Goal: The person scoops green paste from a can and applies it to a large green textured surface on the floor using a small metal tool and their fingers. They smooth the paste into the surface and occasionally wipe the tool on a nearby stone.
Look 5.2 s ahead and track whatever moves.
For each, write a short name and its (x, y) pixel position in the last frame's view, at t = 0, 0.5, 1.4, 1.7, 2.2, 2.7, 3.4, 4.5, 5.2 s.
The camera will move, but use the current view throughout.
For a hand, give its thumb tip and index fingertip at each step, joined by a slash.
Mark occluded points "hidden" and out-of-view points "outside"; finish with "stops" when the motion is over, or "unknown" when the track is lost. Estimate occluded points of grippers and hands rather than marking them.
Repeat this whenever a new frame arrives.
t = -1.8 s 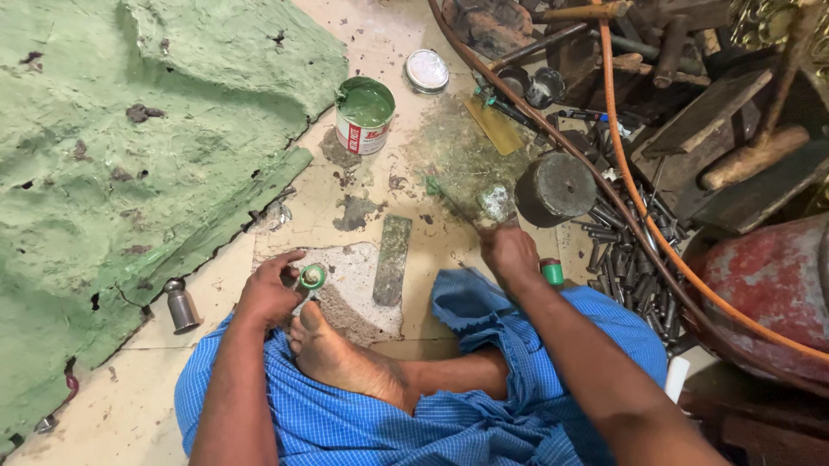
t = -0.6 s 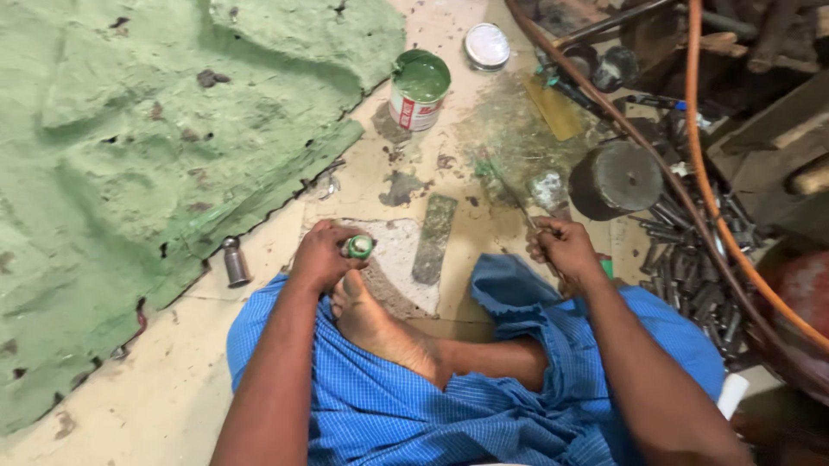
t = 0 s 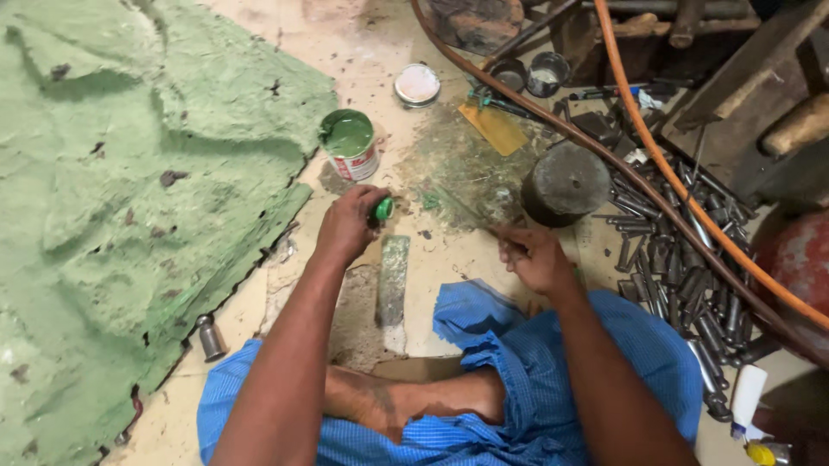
small green bottle: (380, 208) (357, 232) (353, 253) stops
red-handled screwdriver: (490, 228) (492, 230) (447, 256) (448, 260) (454, 260) (458, 269) (403, 264) (421, 262) (444, 259)
left hand: (372, 228)/(387, 194) (366, 246)/(355, 221) (444, 253)/(449, 259) (456, 270)/(460, 272) (454, 276)/(460, 280) (459, 273)/(463, 278) (407, 263)/(416, 268) (424, 260)/(427, 255) (447, 264)/(453, 264)
right hand: (513, 249)/(494, 231) (494, 242)/(489, 230) (484, 263)/(481, 258) (454, 277)/(451, 249) (469, 284)/(459, 250) (477, 272)/(469, 233) (486, 235)/(478, 196) (486, 233)/(474, 232) (449, 268)/(453, 240)

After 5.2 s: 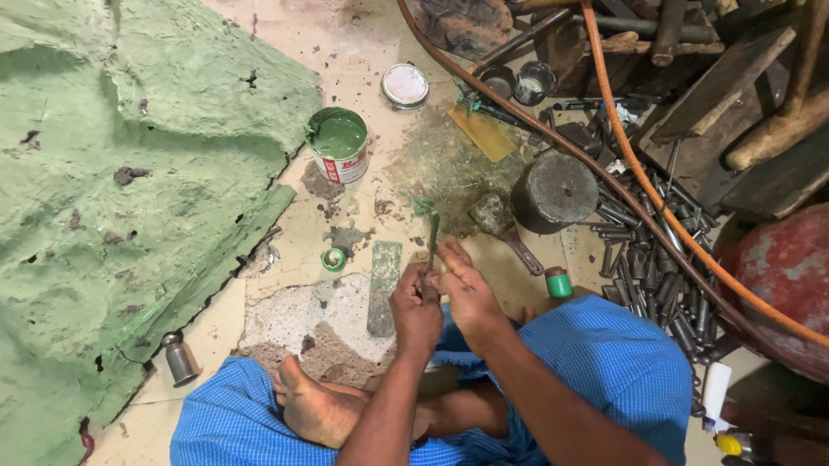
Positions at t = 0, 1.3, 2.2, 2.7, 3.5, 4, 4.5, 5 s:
red-handled screwdriver: (430, 269) (394, 277) (403, 281) (425, 278) (428, 278) (437, 282) (404, 285) (407, 286)
left hand: (434, 275)/(440, 275) (400, 274)/(406, 275) (407, 273)/(417, 277) (435, 281)/(439, 278) (435, 280)/(444, 280) (441, 276)/(451, 282) (405, 274)/(417, 278) (401, 275)/(405, 270)
right hand: (438, 279)/(438, 250) (464, 230)/(445, 194) (474, 241)/(460, 240) (441, 287)/(428, 257) (438, 285)/(428, 239) (447, 271)/(433, 218) (462, 231)/(442, 205) (453, 238)/(454, 227)

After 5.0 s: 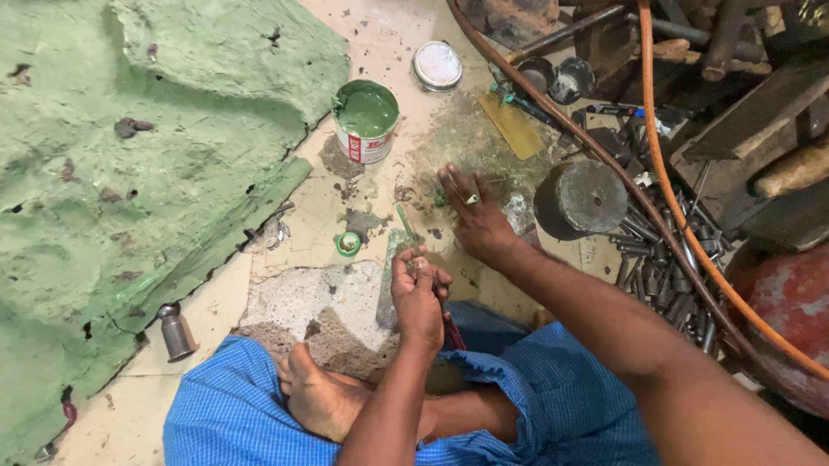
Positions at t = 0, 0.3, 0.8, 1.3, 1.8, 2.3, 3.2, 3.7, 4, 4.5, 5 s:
small green bottle: (347, 243) (347, 243) (347, 243) (347, 243) (347, 243) (347, 243) (347, 243) (347, 243) (347, 243) (362, 245) (383, 237)
red-handled screwdriver: (427, 272) (433, 273) (443, 263) (451, 265) (448, 272) (440, 274) (435, 274) (446, 281) (465, 263) (489, 268) (475, 287)
left hand: (423, 260)/(426, 254) (426, 254)/(436, 260) (452, 265)/(458, 261) (457, 265)/(461, 257) (442, 259)/(455, 259) (435, 259)/(447, 262) (431, 259)/(438, 253) (432, 260)/(440, 262) (445, 268)/(448, 248) (375, 256)/(352, 234) (382, 251)/(384, 229)
right hand: (470, 226)/(471, 215) (521, 237)/(508, 217) (447, 274)/(447, 238) (461, 269)/(453, 219) (502, 218)/(496, 184) (526, 221)/(511, 217) (475, 223)/(453, 203) (480, 304)/(478, 275) (492, 298)/(482, 274) (508, 290)/(503, 271) (507, 307)/(499, 294)

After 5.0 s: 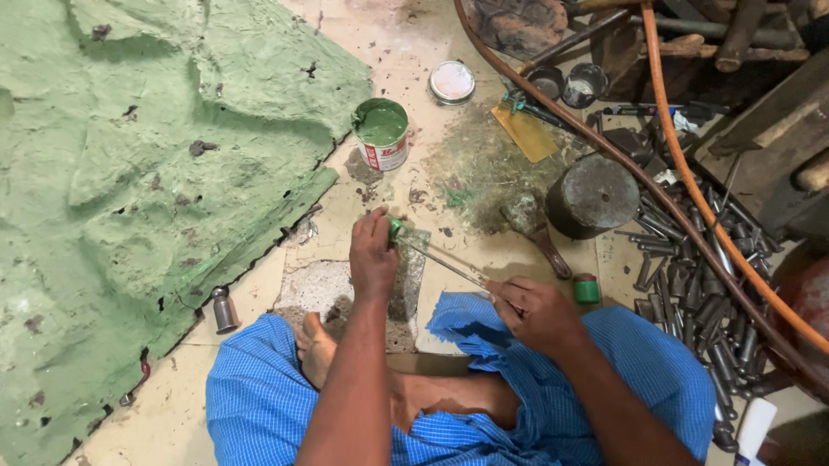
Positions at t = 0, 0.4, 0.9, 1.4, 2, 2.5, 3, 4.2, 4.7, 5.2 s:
small green bottle: (391, 229) (415, 234) (411, 227) (393, 222) (387, 222) (384, 224) (383, 230) (346, 220) stops
red-handled screwdriver: (464, 276) (480, 274) (470, 287) (502, 270) (543, 247) (538, 261) (558, 261) (538, 252) hidden hidden
left hand: (393, 242)/(392, 222) (407, 242)/(413, 231) (403, 244)/(409, 222) (406, 222)/(383, 215) (406, 225)/(381, 224) (402, 230)/(377, 227) (397, 243)/(360, 220) (273, 292)/(271, 298) stops
right hand: (492, 296)/(487, 284) (502, 297)/(493, 279) (501, 306)/(485, 300) (523, 292)/(514, 288) (548, 263)/(549, 253) (545, 279)/(549, 272) (560, 280)/(569, 274) (488, 211)/(464, 184) (485, 203)/(457, 188) (474, 197)/(463, 174)

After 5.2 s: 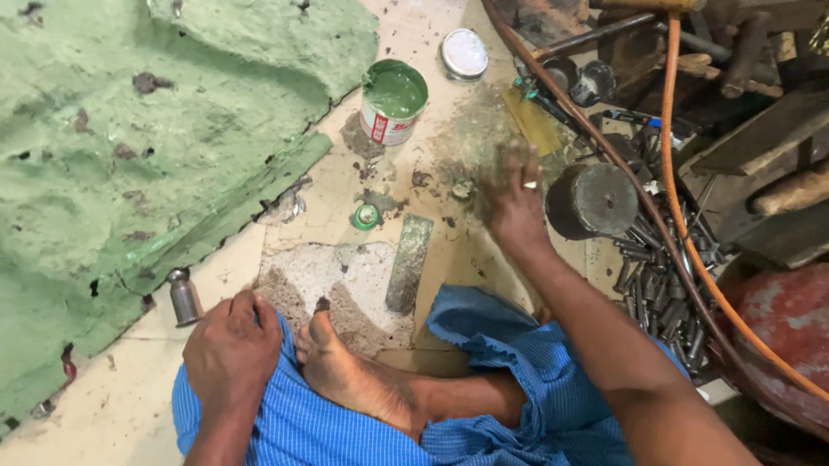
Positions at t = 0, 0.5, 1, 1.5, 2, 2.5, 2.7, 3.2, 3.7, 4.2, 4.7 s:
right hand: (474, 193)/(465, 167) (487, 211)/(452, 197) (492, 200)/(458, 179) (487, 207)/(444, 185) (473, 199)/(456, 174) (475, 212)/(462, 186) (479, 205)/(470, 179) (473, 197)/(438, 182) (470, 214)/(452, 198) (497, 216)/(479, 189) (481, 220)/(463, 197)

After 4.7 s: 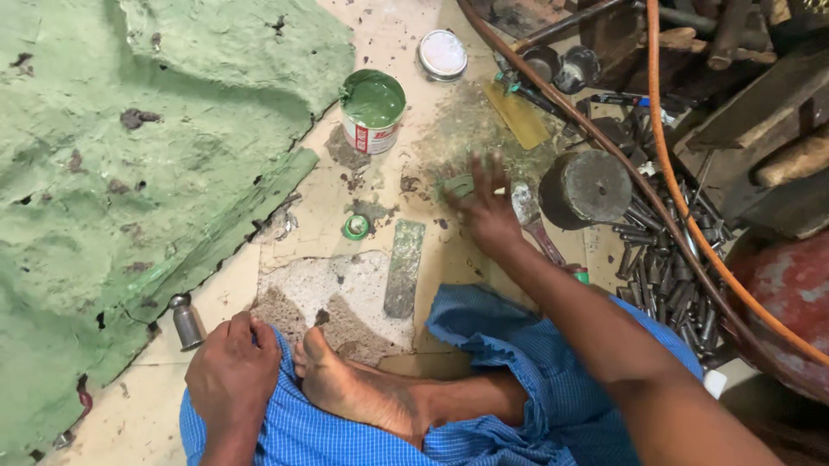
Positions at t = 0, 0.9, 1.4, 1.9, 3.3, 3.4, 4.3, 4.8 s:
right hand: (475, 216)/(455, 195) (481, 206)/(448, 180) (470, 204)/(444, 189) (488, 206)/(472, 179) (468, 213)/(445, 201) (475, 203)/(444, 179) (489, 204)/(456, 192) (472, 201)/(459, 182)

